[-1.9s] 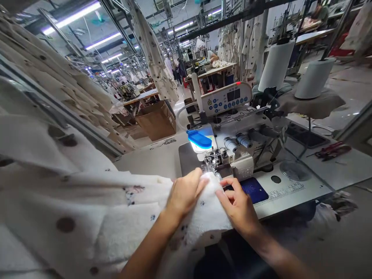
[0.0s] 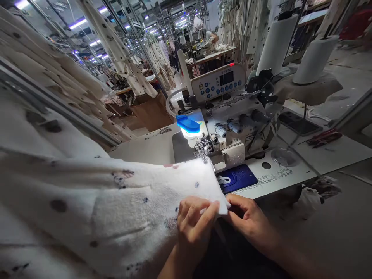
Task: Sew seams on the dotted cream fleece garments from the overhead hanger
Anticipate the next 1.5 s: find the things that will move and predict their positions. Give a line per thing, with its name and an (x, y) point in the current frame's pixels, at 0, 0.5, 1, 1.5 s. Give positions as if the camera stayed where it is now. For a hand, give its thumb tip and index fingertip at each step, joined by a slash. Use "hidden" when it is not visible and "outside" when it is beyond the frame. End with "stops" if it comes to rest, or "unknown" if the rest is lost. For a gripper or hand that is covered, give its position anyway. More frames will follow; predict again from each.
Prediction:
dotted cream fleece garment: (105, 201) (103, 203) (99, 203) (94, 198)
left hand: (210, 210)/(218, 205) (212, 212)/(220, 206) (193, 164)/(192, 165) (196, 164)/(194, 159)
right hand: (221, 211)/(229, 222) (228, 207)/(227, 212) (234, 203)/(228, 210) (223, 183)/(220, 185)

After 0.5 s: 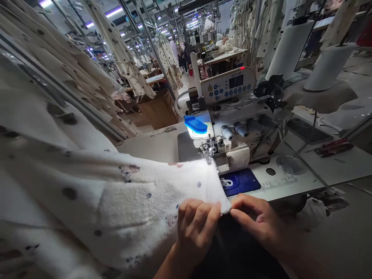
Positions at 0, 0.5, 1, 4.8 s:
dotted cream fleece garment: (110, 194) (106, 194) (102, 189) hidden
left hand: (213, 213)/(221, 207) (197, 164)/(195, 164) (200, 164)/(198, 159) unknown
right hand: (229, 209)/(228, 213) (236, 205)/(230, 212) (226, 185)/(222, 186) outside/(5, 233)

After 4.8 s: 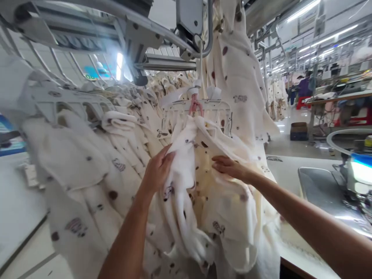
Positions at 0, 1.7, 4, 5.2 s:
dotted cream fleece garment: (206, 194) (193, 212) (233, 161) (253, 170)
left hand: (173, 154)/(176, 150) (141, 213)/(137, 215) unknown
right hand: (212, 163)/(211, 162) (243, 224)/(236, 217) outside outside

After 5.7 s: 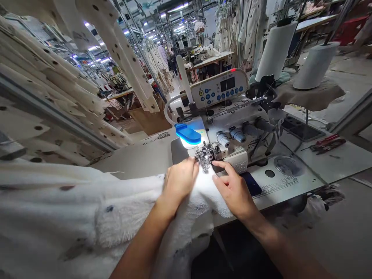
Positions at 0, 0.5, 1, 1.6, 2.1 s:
dotted cream fleece garment: (102, 213) (105, 221) (103, 232) (99, 237) (110, 226)
left hand: (196, 167)/(194, 168) (208, 213)/(217, 205) (221, 232)/(228, 226) (213, 226)/(222, 214) (197, 204)/(208, 184)
right hand: (215, 180)/(212, 168) (212, 207)/(211, 203) (229, 229)/(238, 245) (236, 221)/(231, 227) (226, 195)/(220, 196)

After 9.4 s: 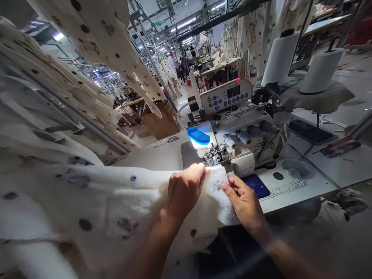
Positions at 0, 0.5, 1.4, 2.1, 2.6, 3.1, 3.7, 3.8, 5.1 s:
dotted cream fleece garment: (110, 213) (118, 208) (123, 204) (125, 210) (123, 218) (126, 214) (139, 201) (133, 202) (90, 275)
left hand: (204, 172)/(199, 180) (202, 178)/(199, 184) (215, 207)/(224, 196) (223, 220)/(232, 216) (222, 220)/(228, 215) (218, 210)/(226, 197) (201, 184)/(211, 169) (202, 179)/(209, 166) unknown
right hand: (220, 185)/(221, 189) (221, 189)/(218, 187) (226, 200)/(229, 185) (234, 221)/(244, 230) (243, 211)/(236, 202) (240, 210)/(233, 215) (227, 176)/(219, 177) (223, 171)/(219, 172) unknown

